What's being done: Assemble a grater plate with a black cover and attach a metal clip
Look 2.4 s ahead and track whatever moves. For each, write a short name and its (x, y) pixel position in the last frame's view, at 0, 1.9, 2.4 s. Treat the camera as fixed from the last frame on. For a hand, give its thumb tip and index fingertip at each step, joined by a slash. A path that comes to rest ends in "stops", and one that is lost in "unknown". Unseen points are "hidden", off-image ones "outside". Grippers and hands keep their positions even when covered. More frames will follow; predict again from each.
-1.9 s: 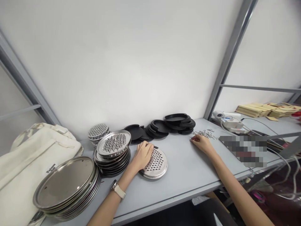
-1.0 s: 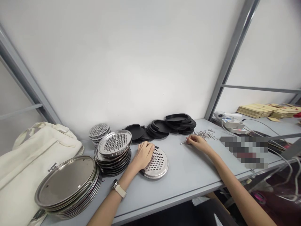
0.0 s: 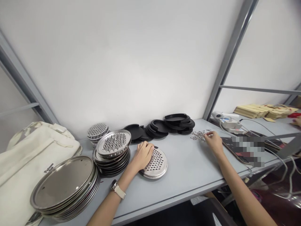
right hand: (205, 135)/(206, 135) (203, 131)/(205, 134) (196, 130)/(195, 132)

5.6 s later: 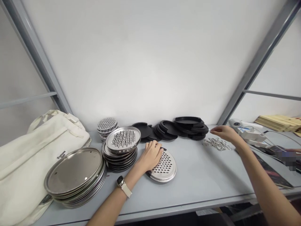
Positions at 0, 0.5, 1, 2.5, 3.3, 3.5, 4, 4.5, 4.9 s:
small metal clip: (210, 132) (159, 139) (159, 142) (159, 145) (159, 144) (159, 144) (159, 144) (159, 146) (159, 143)
left hand: (163, 149)/(164, 148) (160, 140)/(158, 140) (157, 138)/(157, 142) (157, 143)/(158, 144) (158, 144)/(159, 144) (157, 143)/(158, 144) (157, 144)/(158, 145) (158, 146)/(159, 149) (158, 144)/(159, 145)
right hand: (209, 132)/(210, 134) (160, 143)/(158, 142) (162, 142)/(161, 142) (160, 146)/(160, 147) (164, 147)/(163, 146) (164, 148)/(162, 147) (163, 148)/(162, 147) (162, 149)/(161, 148) (161, 144)/(160, 142)

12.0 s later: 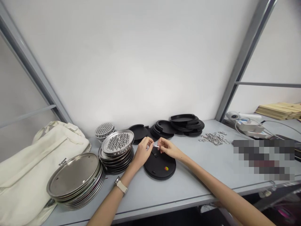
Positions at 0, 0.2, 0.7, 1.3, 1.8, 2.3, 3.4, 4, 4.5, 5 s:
small metal clip: (156, 146) (154, 145) (155, 144) (156, 141) (159, 152) (158, 149) (151, 145) stops
left hand: (152, 143)/(154, 144) (152, 143)/(153, 144) (152, 143)/(152, 144) (153, 144)/(154, 144) (151, 144)/(153, 144) (154, 149)/(155, 151) (150, 146)/(151, 148) (149, 148)/(150, 149) stops
right hand: (157, 148)/(159, 147) (156, 147)/(157, 146) (157, 143)/(155, 146) (163, 137)/(164, 141) (162, 156)/(160, 150) (160, 150)/(163, 150) (152, 145)/(153, 147) stops

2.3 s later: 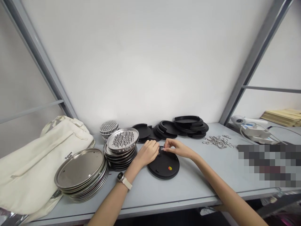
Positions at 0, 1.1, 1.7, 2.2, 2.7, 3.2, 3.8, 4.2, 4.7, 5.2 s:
small metal clip: (161, 149) (155, 144) stops
left hand: (158, 148)/(159, 150) (154, 145)/(155, 147) (153, 147)/(154, 148) (152, 147)/(154, 149) (152, 147)/(153, 149) (153, 147)/(153, 150) (154, 147)/(153, 150) (154, 147)/(154, 149) stops
right hand: (165, 149)/(167, 150) (156, 145)/(157, 146) (155, 144)/(156, 147) (155, 144)/(157, 149) (155, 144)/(155, 148) (155, 144)/(154, 148) (157, 145)/(152, 144) (159, 145)/(152, 143) (156, 143)/(156, 144) (157, 143)/(157, 146)

